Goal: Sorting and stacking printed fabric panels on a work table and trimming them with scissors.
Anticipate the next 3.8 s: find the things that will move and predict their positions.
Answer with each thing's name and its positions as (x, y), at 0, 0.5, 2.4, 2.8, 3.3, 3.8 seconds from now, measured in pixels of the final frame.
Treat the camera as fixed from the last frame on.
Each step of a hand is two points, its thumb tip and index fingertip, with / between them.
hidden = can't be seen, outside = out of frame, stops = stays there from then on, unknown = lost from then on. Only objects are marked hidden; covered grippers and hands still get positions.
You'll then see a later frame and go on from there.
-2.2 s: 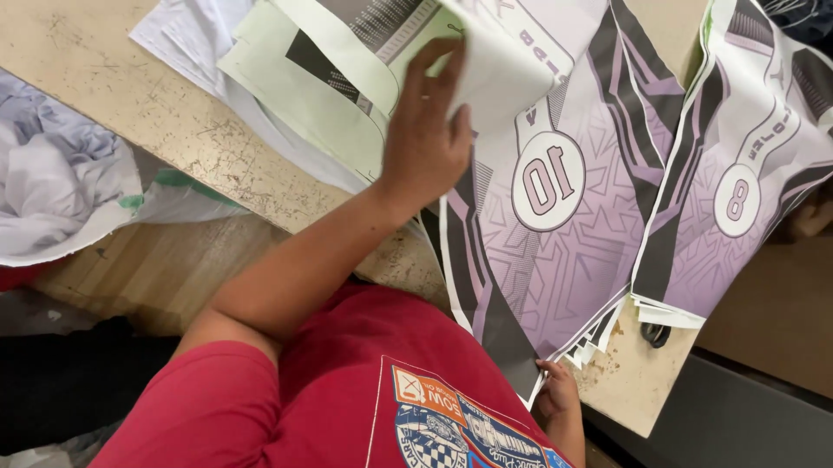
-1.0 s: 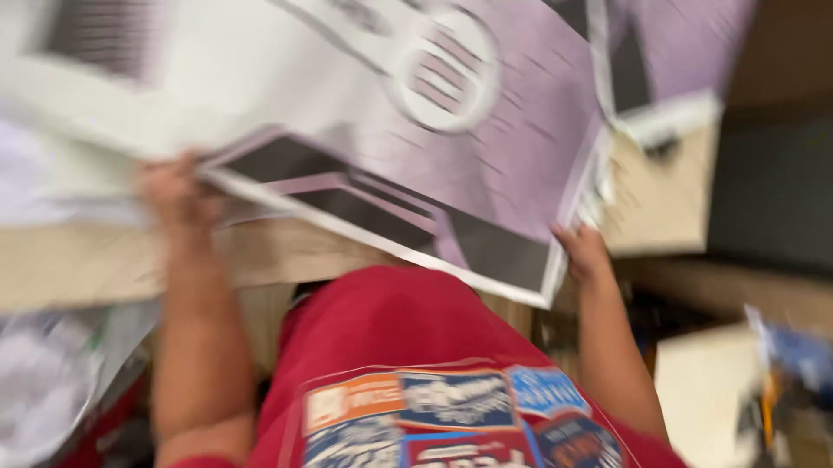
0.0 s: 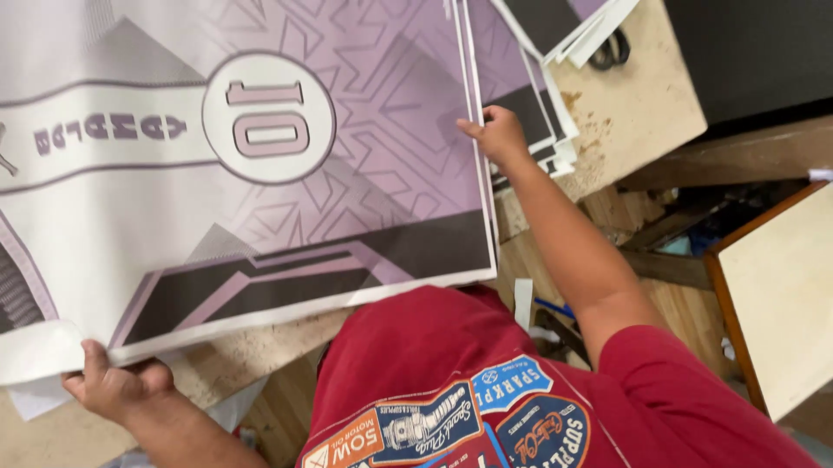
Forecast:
purple jersey panel number 10: (234, 126) (168, 59) outside outside outside (469, 53)
right hand: (462, 130)/(467, 127) (454, 53)/(454, 51) outside outside (553, 12)/(583, 2) (477, 143)/(487, 136)

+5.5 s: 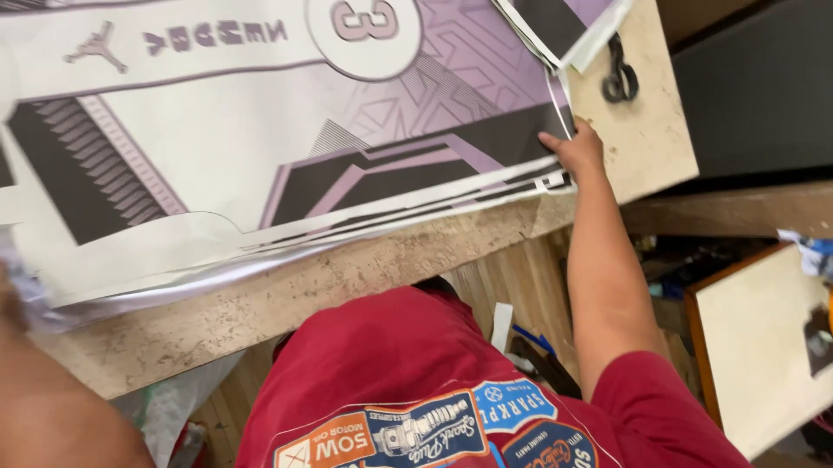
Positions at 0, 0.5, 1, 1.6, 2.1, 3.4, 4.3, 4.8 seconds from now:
purple jersey panel number 3: (306, 65) (302, 64) (298, 63) (306, 70) (324, 60) (286, 70) (339, 5) outside
stack of purple printed jersey panels: (371, 224) (371, 234) (374, 231) (347, 230) stops
right hand: (542, 135)/(559, 129) (523, 150)/(539, 148) (520, 143)/(541, 134) (503, 136)/(520, 128) (477, 110)/(483, 118) (485, 74)/(480, 73) (528, 54)/(524, 47) (606, 6)/(605, 3)

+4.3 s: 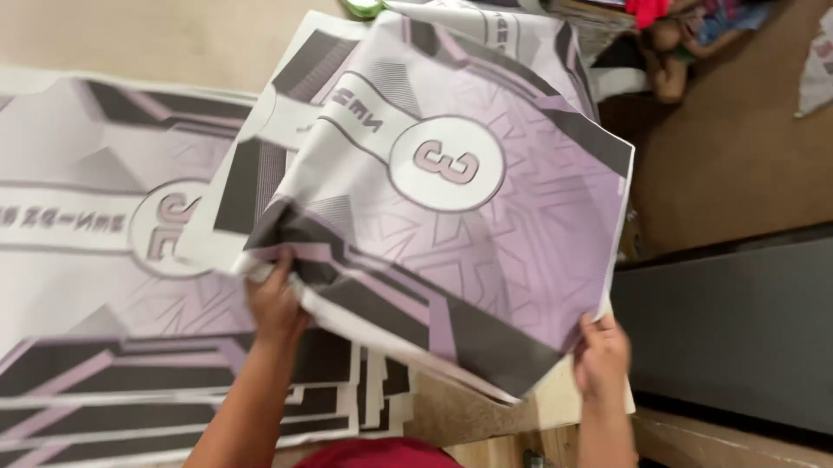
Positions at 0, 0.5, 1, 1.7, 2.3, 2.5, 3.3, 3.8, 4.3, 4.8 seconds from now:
purple jersey panel number 3: (429, 175) (486, 196) (693, 157) (657, 201) (666, 200) (659, 197) stops
purple jersey panel number 25: (130, 231) (130, 231) (130, 231) (130, 231) (130, 231) (130, 231) (262, 209) (221, 211) (229, 205) (231, 203)
left hand: (284, 267)/(276, 250) (375, 131)/(374, 111) (560, 12)/(557, 9) (595, 93)/(582, 82) (529, 229)/(526, 199) (402, 329)/(403, 303) (343, 401)/(348, 353) (288, 386)/(302, 381) (193, 284)/(190, 279) (114, 276)/(91, 275)
right hand: (583, 318)/(583, 309) (695, 330)/(697, 325) (831, 358)/outside (700, 330)/(704, 327) (684, 324)/(695, 328) (647, 344)/(678, 351) (417, 376)/(437, 363) (439, 355)/(445, 357) (458, 362)/(461, 368) (346, 351)/(355, 355)

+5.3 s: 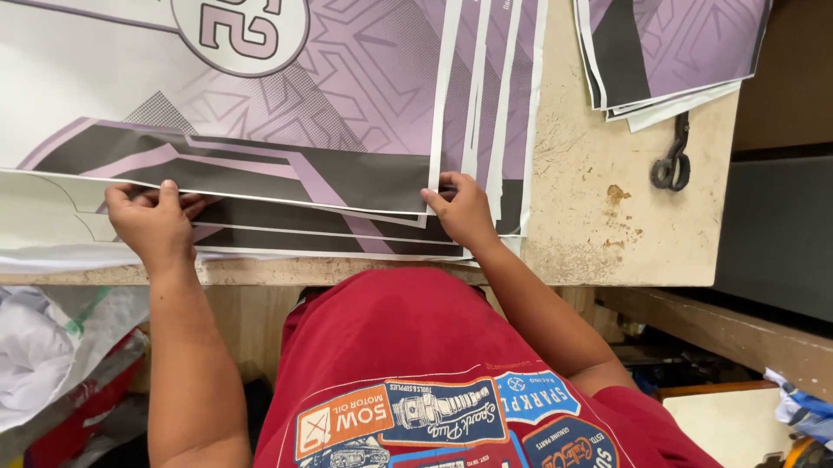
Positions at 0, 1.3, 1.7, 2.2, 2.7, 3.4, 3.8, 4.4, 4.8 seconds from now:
purple jersey panel number 25: (221, 45) (229, 46) (243, 30) (277, 51) (326, 43) (336, 42) (326, 65) (331, 54) (284, 55)
left hand: (165, 182)/(141, 188) (266, 194)/(258, 193) (280, 193)/(274, 191) unknown
right hand: (424, 190)/(433, 186) (422, 186)/(424, 185) (438, 175)/(439, 180) (462, 182)/(462, 189) (496, 198)/(493, 197) (521, 208)/(517, 214) (499, 222)/(503, 232) (508, 195)/(503, 202) (485, 174)/(488, 172)

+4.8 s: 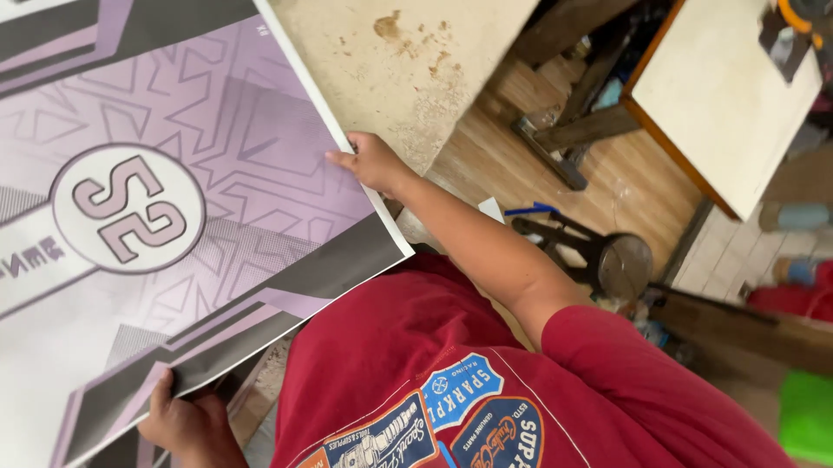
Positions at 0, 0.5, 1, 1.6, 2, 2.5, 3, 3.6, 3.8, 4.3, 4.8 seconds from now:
purple jersey panel number 25: (117, 218) (125, 218) (141, 222) (146, 211) (141, 162) outside outside outside stops
left hand: (173, 365)/(152, 366) (189, 355)/(179, 362) (192, 353)/(183, 358) (202, 348)/(191, 344) (213, 311)/(203, 307) (276, 94)/(290, 81) (324, 77)/(303, 68) (334, 276)/(302, 260) (338, 280)/(301, 262) (316, 276)/(293, 258) (319, 270)/(318, 268)
right hand: (335, 158)/(339, 152) (335, 153)/(346, 141) (358, 134)/(367, 134) (356, 119)/(367, 122) (369, 48)/(380, 60) (548, 31)/(552, 51) (559, 74)/(559, 79) (369, 175)/(372, 162) (329, 204)/(339, 181) (272, 227)/(296, 222) (314, 169)/(316, 170)

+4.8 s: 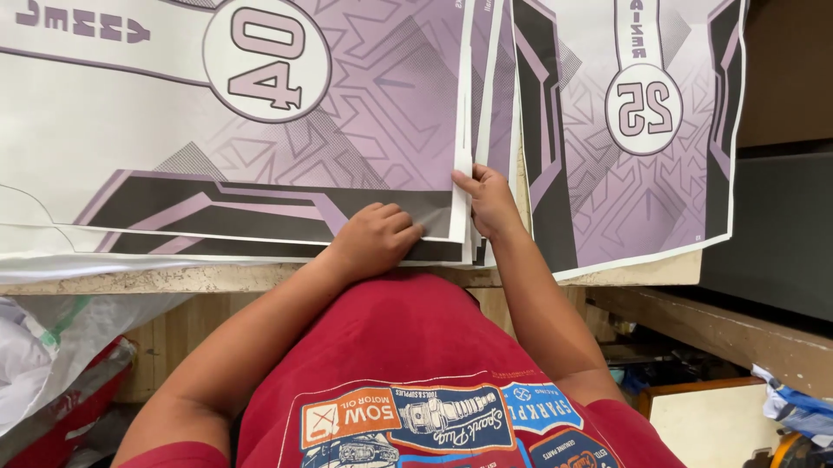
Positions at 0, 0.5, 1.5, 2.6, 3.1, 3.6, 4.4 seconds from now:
purple jersey panel number 40: (234, 72) (235, 70) (262, 89) (239, 94) (233, 86) (263, 94) (165, 70)
left hand: (417, 235)/(414, 232) (311, 254)/(321, 256) (179, 221)/(130, 231) (148, 235)/(138, 250) (163, 231)/(139, 244) (283, 260)/(274, 264) (32, 182)/(21, 183)
right hand: (458, 167)/(455, 168) (463, 159)/(466, 165) (464, 178)/(471, 180) (460, 196)/(471, 194) (465, 195)/(472, 197) (519, 189)/(529, 192) (358, 247)/(364, 244)

